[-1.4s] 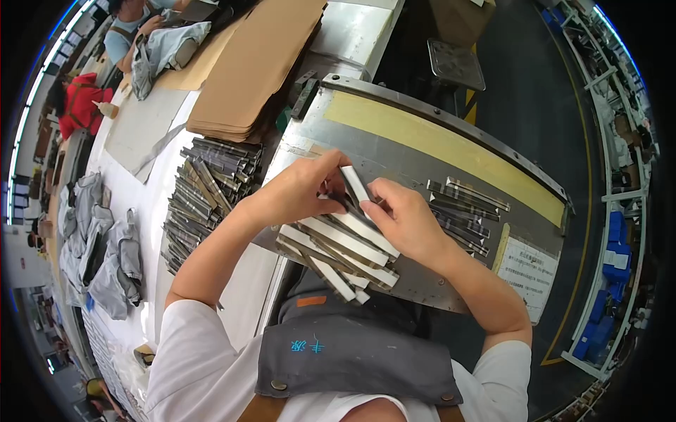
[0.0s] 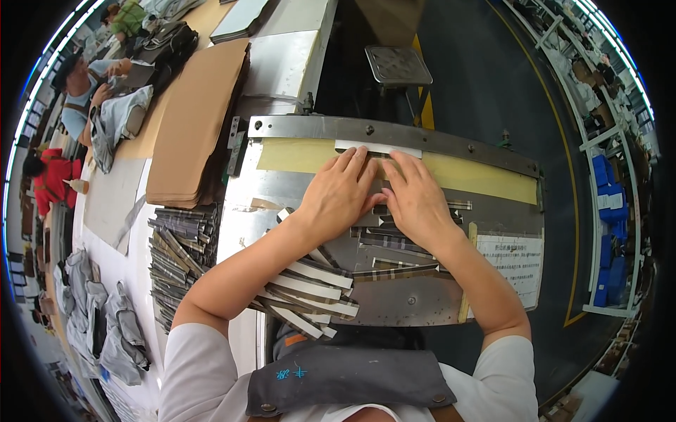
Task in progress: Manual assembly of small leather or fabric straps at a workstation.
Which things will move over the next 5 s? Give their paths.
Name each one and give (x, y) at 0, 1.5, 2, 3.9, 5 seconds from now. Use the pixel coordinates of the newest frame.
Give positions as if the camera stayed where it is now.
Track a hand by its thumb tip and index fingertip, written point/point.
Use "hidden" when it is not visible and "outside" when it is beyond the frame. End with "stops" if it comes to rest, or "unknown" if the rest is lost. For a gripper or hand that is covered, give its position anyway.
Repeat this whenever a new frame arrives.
plaid strap with white backing: (378, 150) (369, 148) (370, 148) (290, 193) (290, 193)
left hand: (380, 194)/(371, 160) (377, 192)/(371, 159) (378, 195)/(370, 159) (379, 212)/(374, 170) (382, 197)/(374, 158)
right hand: (387, 191)/(387, 161) (389, 191)/(387, 161) (387, 191)/(378, 158) (397, 174)/(396, 168) (390, 192)/(388, 163)

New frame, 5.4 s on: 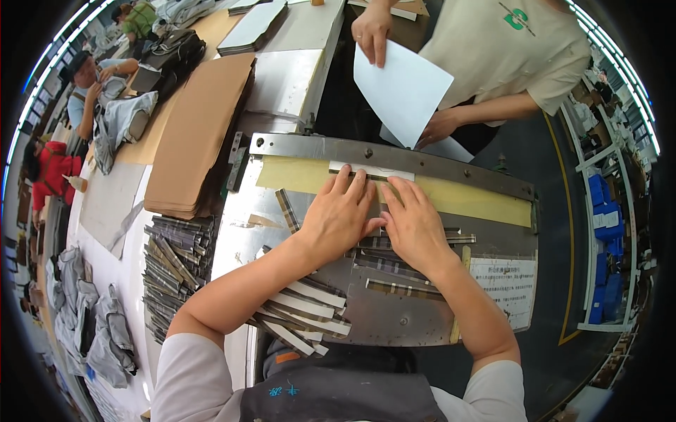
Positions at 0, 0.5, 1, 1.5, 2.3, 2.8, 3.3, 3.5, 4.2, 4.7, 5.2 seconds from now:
plaid strap with white backing: (371, 172) (369, 202) (379, 170) (379, 173) (328, 183) hidden hidden hidden hidden hidden hidden
left hand: (379, 219)/(369, 181) (383, 226)/(377, 195) (376, 217)/(370, 183) (381, 227)/(375, 184) (307, 200)/(307, 196) (310, 209)/(317, 189) (272, 307)/(266, 277) (274, 305)/(268, 278) (274, 306)/(271, 275) (279, 303)/(266, 257) (279, 303)/(270, 257)
right hand: (386, 215)/(386, 185) (398, 213)/(393, 185) (392, 214)/(392, 185) (389, 215)/(389, 187) (386, 229)/(391, 231) (390, 218)/(393, 216) (316, 289)/(305, 261) (294, 279)/(290, 258) (280, 271)/(268, 251) (287, 271)/(277, 248) (285, 259)/(283, 249)

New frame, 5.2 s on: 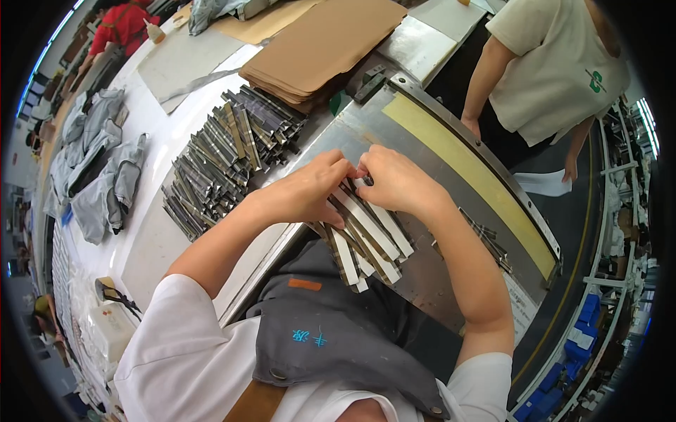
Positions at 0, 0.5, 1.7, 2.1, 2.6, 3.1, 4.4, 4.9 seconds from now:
plaid strap with white backing: hidden (372, 174) (478, 159) (483, 162) (480, 166) (477, 173) (477, 169) (493, 213)
left hand: (337, 223)/(356, 176) (337, 220)/(361, 175) (456, 202)/(463, 165) (459, 199)/(467, 163) (458, 205)/(463, 169) (458, 214)/(465, 194) (462, 194)/(467, 171) (362, 180)/(386, 164)
right hand: (366, 187)/(367, 177) (376, 187)/(374, 184) (472, 199)/(482, 180) (469, 201)/(478, 180) (465, 204)/(478, 185) (467, 206)/(475, 178) (467, 201)/(479, 176) (410, 223)/(410, 202)

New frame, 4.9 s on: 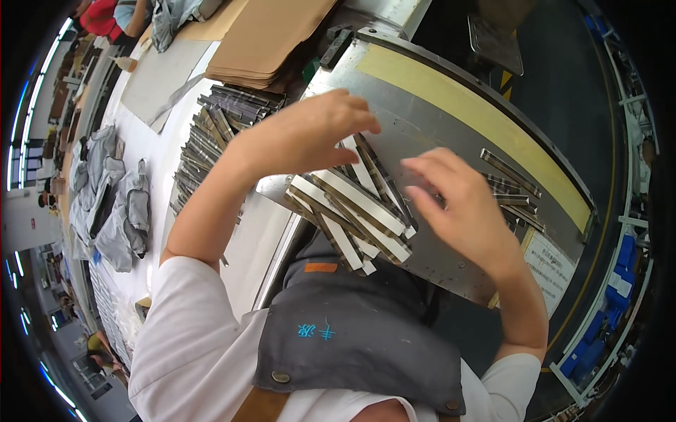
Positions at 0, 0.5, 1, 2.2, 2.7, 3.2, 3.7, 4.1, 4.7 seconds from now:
plaid strap with white backing: hidden (397, 169) (482, 113) (491, 112) (484, 116) (486, 101) (484, 108) (490, 152) hidden
bunch of unfolded white-backed straps: (349, 209) (349, 209) (349, 209) (349, 209) (349, 209) (349, 209) (349, 209) (349, 209) (368, 140)
left hand: (353, 153)/(375, 130) (352, 170)/(361, 150) (459, 163)/(471, 128) (468, 158)/(474, 118) (456, 143)/(465, 128) (466, 148)/(473, 112) (468, 154)/(474, 120) (483, 96)/(481, 70) (352, 169)/(369, 119)
right hand: (415, 192)/(412, 168) (401, 149)/(408, 147) (500, 134)/(501, 126) (479, 152)/(490, 129) (481, 158)/(484, 130) (479, 152)/(487, 125) (478, 156)/(487, 127) (515, 161)/(508, 147) (464, 199)/(466, 159)

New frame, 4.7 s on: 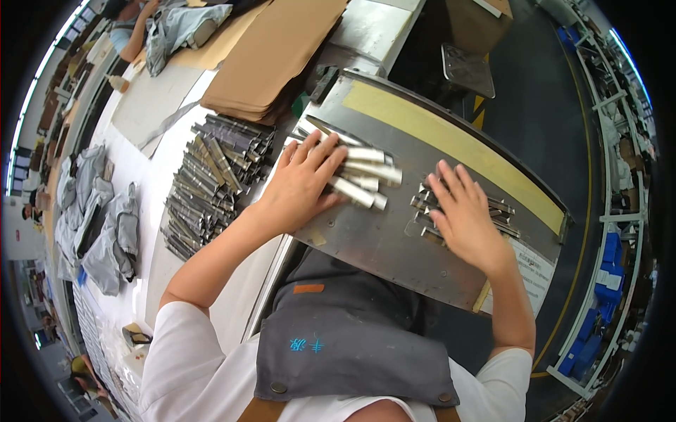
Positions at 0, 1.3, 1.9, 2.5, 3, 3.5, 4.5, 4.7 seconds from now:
plaid strap with white backing: hidden (424, 146) (432, 140) (439, 135) (443, 145) (441, 134) (442, 138) (439, 169)
bunch of unfolded white-backed straps: (343, 169) (424, 178) (381, 146) stops
bunch of folded plaid straps: (463, 214) (452, 240) stops
left hand: (330, 196)/(344, 150) (405, 178)/(420, 134) (424, 181)/(421, 135) (441, 176)/(443, 143) (442, 181)/(447, 155) (440, 174)/(447, 142) (443, 178)/(446, 145) (445, 188)/(443, 169)
right hand: (435, 215)/(434, 178) (459, 154)/(462, 152) (476, 160)/(471, 152) (448, 175)/(456, 151) (466, 163)/(471, 150) (474, 161)/(475, 150) (451, 175)/(456, 150) (459, 173)/(460, 146)

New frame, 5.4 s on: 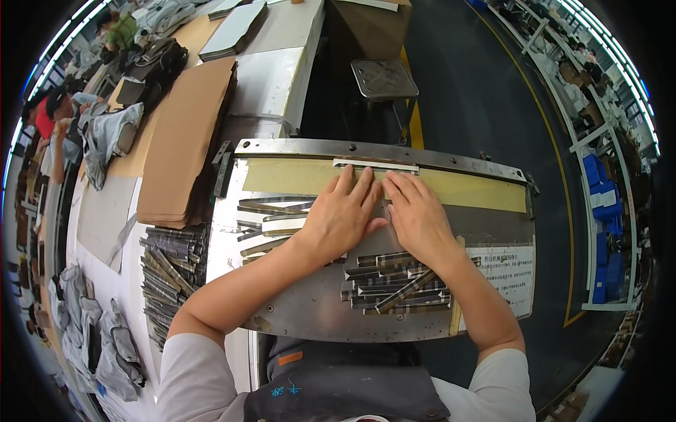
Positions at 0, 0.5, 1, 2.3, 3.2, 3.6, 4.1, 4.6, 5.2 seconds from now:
plaid strap with white backing: (375, 166) (375, 170) (395, 215) (421, 232) hidden hidden hidden hidden hidden
plaid strap with white backing: hidden hidden hidden (376, 180) (369, 165) (368, 168) (370, 195) (376, 169) (376, 167)
left hand: (381, 220)/(373, 180) (382, 221)/(374, 182) (323, 204)/(317, 178) (342, 231)/(337, 186) (377, 214)/(363, 174) (378, 217)/(371, 176) (378, 221)/(374, 193) (376, 210)/(372, 175) (380, 216)/(372, 179)
right hand: (391, 208)/(389, 181) (391, 210)/(388, 182) (408, 206)/(399, 192) (402, 185)/(401, 173) (385, 210)/(385, 180) (385, 210)/(385, 181) (397, 202)/(389, 173) (394, 206)/(389, 178) (394, 207)/(387, 179)

